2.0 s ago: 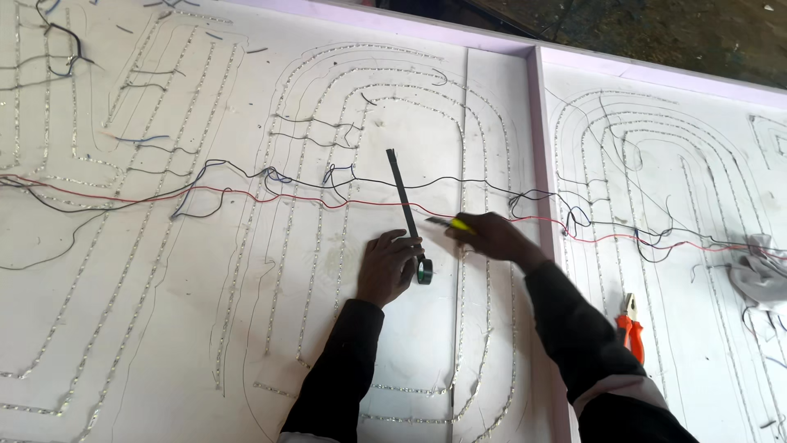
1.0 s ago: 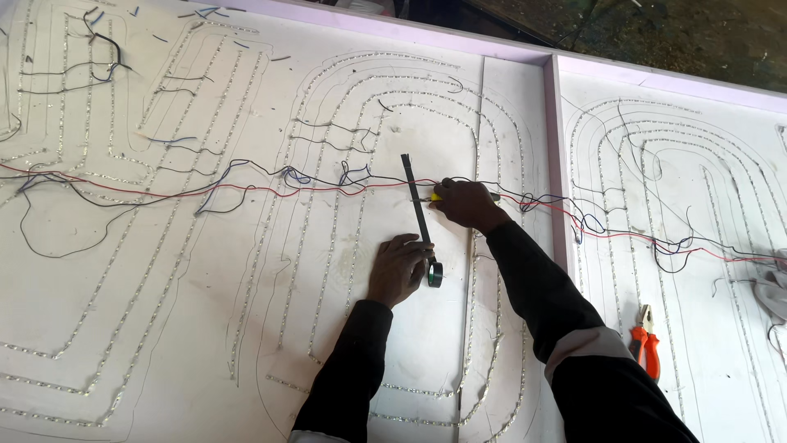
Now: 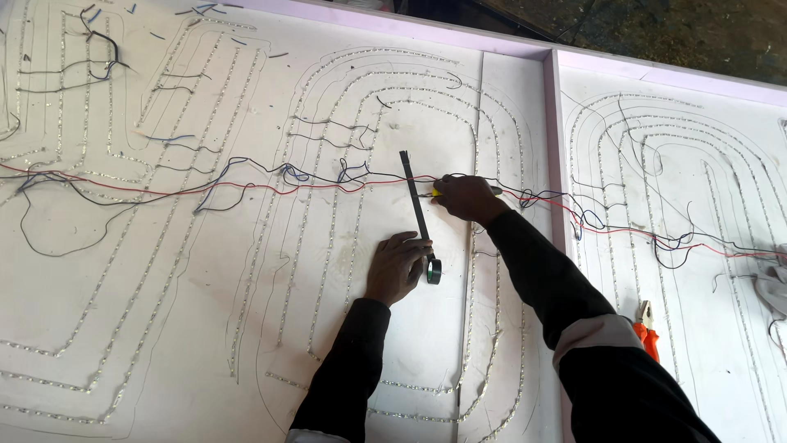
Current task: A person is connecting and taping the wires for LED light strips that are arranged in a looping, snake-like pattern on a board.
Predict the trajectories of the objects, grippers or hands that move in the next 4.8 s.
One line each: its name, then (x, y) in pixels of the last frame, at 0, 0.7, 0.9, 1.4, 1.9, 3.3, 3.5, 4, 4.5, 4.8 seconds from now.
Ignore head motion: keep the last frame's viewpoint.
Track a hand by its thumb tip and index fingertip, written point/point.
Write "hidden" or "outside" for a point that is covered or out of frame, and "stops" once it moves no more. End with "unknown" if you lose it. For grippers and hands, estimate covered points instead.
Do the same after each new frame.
yellow utility knife: (440, 193) (446, 226) (465, 228) (453, 271) (461, 319) (483, 275) (478, 287) (473, 297) (465, 333) (478, 360)
roll of black electrical tape: (433, 271) (436, 270) (436, 268) (438, 266) (448, 306) (448, 312) (448, 312) (448, 312) (445, 315) (453, 355)
left hand: (418, 260)/(433, 254) (419, 271)/(428, 263) (418, 271)/(428, 262) (419, 266)/(425, 262) (419, 271)/(424, 265) (432, 317)/(440, 301) (430, 317)/(437, 302) (425, 318)/(433, 306) (427, 313)/(440, 299) (427, 311)/(439, 297)
right hand: (435, 201)/(436, 190) (441, 235)/(446, 223) (462, 237)/(469, 227) (431, 272)/(445, 265) (439, 325)/(456, 307) (475, 281)/(487, 275) (468, 294)/(482, 292) (467, 305)/(477, 296) (443, 330)/(456, 340) (451, 351)/(464, 375)

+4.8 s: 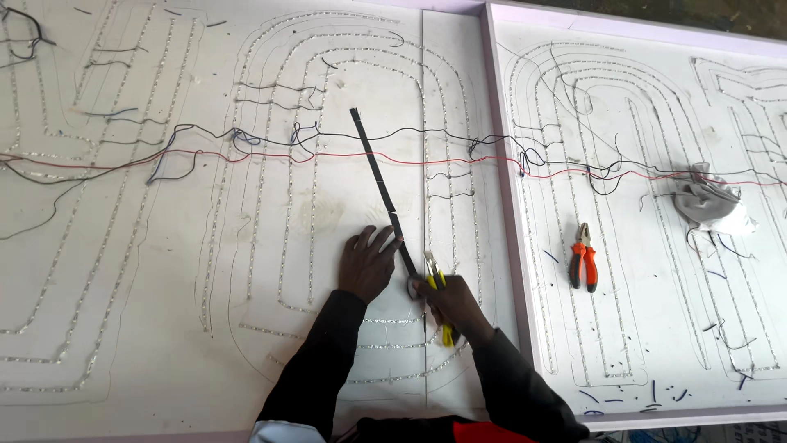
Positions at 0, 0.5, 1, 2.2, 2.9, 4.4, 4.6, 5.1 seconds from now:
yellow utility knife: (438, 288) (440, 308) (448, 285) (439, 255) (437, 212) hidden (391, 220) (391, 220)
roll of black electrical tape: (416, 287) (420, 303) (421, 294) (419, 297) (419, 297) (419, 297) (419, 297) hidden
short piece of black tape: (396, 225) (396, 225) (396, 225) (396, 225) (395, 226) (264, 174) (233, 173) (189, 139)
long black wire: (277, 143) (277, 143) (277, 143) (277, 143) (277, 143) (211, 133) (218, 136) (226, 133)
left hand: (390, 256)/(400, 242) (399, 274)/(411, 257) (409, 308)/(416, 279) (392, 291)/(403, 273) (391, 221)/(387, 210) (177, 139)/(179, 123) (192, 139)/(182, 113) (189, 133)/(192, 127)
right hand: (413, 283)/(427, 303) (416, 298)/(429, 317) (424, 275)/(433, 282) (433, 259)/(436, 251) (432, 215)/(434, 206) (269, 180)/(267, 180) (239, 168)/(241, 175) (195, 139)/(201, 146)

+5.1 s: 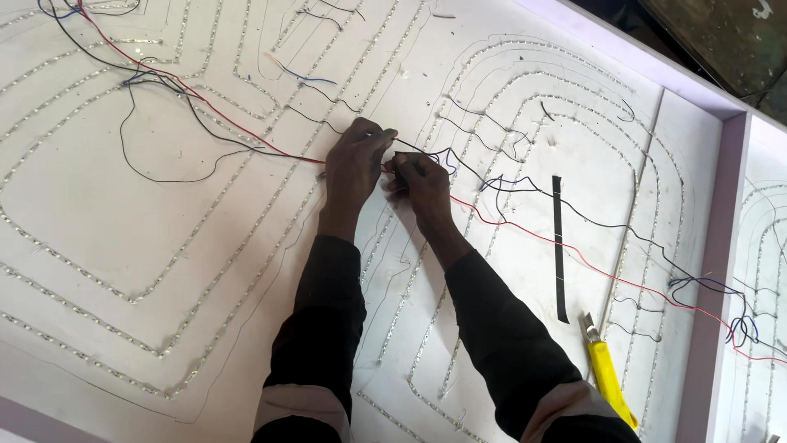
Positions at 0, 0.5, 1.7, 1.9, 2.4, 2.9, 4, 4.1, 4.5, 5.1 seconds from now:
short piece of black tape: (401, 160) (389, 158) (392, 149) (405, 131) (388, 158) (391, 145) (393, 152) stops
long black wire: (406, 144) (397, 150) (393, 145) (400, 145) (394, 154) (392, 147) (393, 152) stops
right hand: (397, 155)/(392, 160) (390, 143)/(389, 153) (386, 127)/(393, 151) (391, 136)/(401, 130) (400, 162)/(401, 162) (394, 147)/(407, 168) (406, 149)/(406, 146) (398, 150)/(414, 154) (399, 152)/(393, 154) (402, 157)/(403, 153)

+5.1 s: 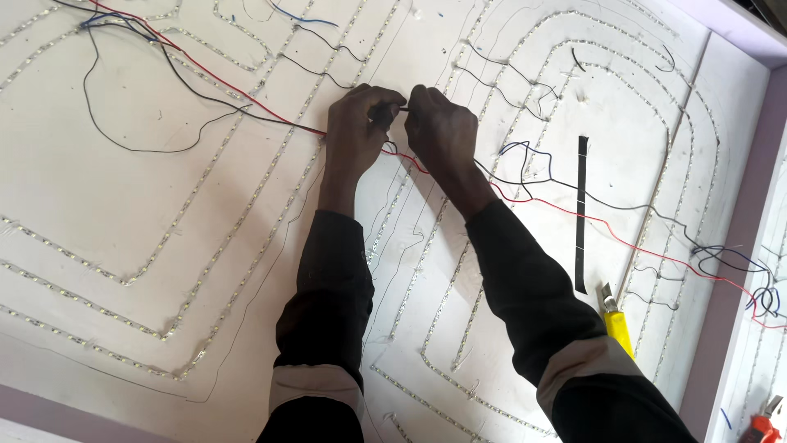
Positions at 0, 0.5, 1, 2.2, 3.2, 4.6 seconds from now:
short piece of black tape: (405, 108) (400, 111) (413, 118) (424, 104) (408, 91) (408, 91)
short piece of black tape: (579, 271) (579, 271) (579, 271) (609, 279) (419, 145) (411, 149)
long black wire: (405, 108) (398, 112) (436, 115) (491, 127) (426, 110) (426, 110)
long red wire: (405, 156) (405, 156) (405, 156) (405, 156) (405, 140) (402, 136)
left hand: (391, 104)/(401, 97) (383, 103)/(391, 93) (399, 113)/(401, 107) (405, 101)/(407, 95) (389, 135)/(398, 130) (381, 137)/(394, 127)
right hand: (416, 112)/(416, 106) (408, 121)/(404, 126) (420, 133)/(414, 127) (608, 278)/(608, 278) (419, 158)/(415, 156) (411, 139)/(416, 144)

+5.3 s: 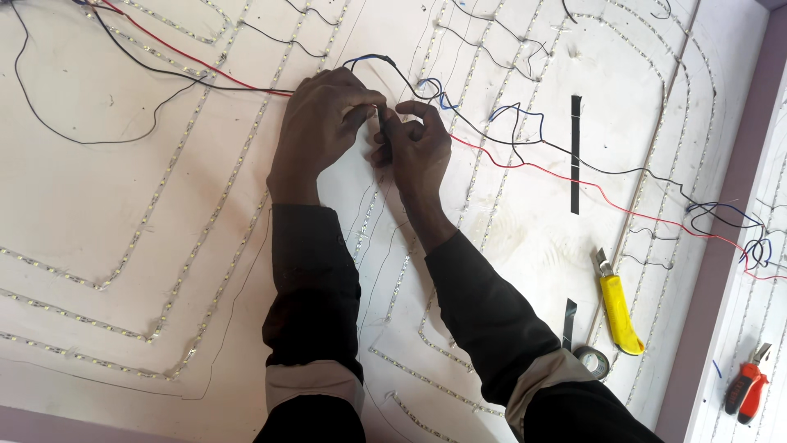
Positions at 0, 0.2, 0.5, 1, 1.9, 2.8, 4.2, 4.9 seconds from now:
short piece of black tape: (382, 119) (379, 118) (378, 120) (387, 96) (381, 100) (378, 94) (390, 106) (383, 104)
long red wire: (384, 108) (385, 109) (396, 108) (383, 95) (381, 100) (377, 93) (388, 105) (383, 104)
left hand: (369, 104)/(382, 104) (366, 99)/(373, 102) (363, 93)/(376, 92) (370, 96)/(385, 95) (366, 87)/(369, 94) (366, 90)/(375, 89) (376, 98)/(380, 103) (375, 92)/(370, 98)
right hand: (387, 108)/(395, 113) (381, 114)/(383, 115) (394, 126)/(409, 92) (395, 87)/(402, 96) (381, 114)/(401, 95) (384, 98)/(400, 73) (383, 109)/(390, 110) (392, 111)/(386, 108)

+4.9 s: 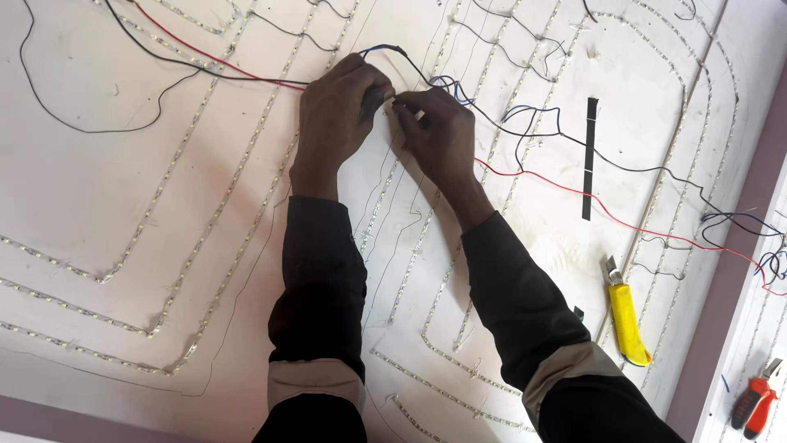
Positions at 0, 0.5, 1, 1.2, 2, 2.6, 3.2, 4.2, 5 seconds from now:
short piece of black tape: (393, 100) (396, 101) (395, 102) (397, 100) (396, 103) (399, 105) (406, 115) (402, 114) (402, 110)
long red wire: (393, 100) (396, 101) (395, 102) (397, 100) (396, 103) (417, 128) stops
left hand: (385, 86)/(380, 93) (386, 90)/(381, 98) (387, 89)/(381, 97) (386, 88)/(381, 96) (391, 91)/(384, 97) (386, 96)/(388, 97) (395, 101)/(396, 102) stops
right hand: (402, 107)/(396, 103) (399, 108)/(405, 111) (398, 109)/(396, 112) (411, 112)/(403, 103) (405, 107)/(399, 124) (438, 149)/(434, 144) (598, 309)/(597, 301) (583, 329)/(585, 318) (581, 322)/(580, 319)

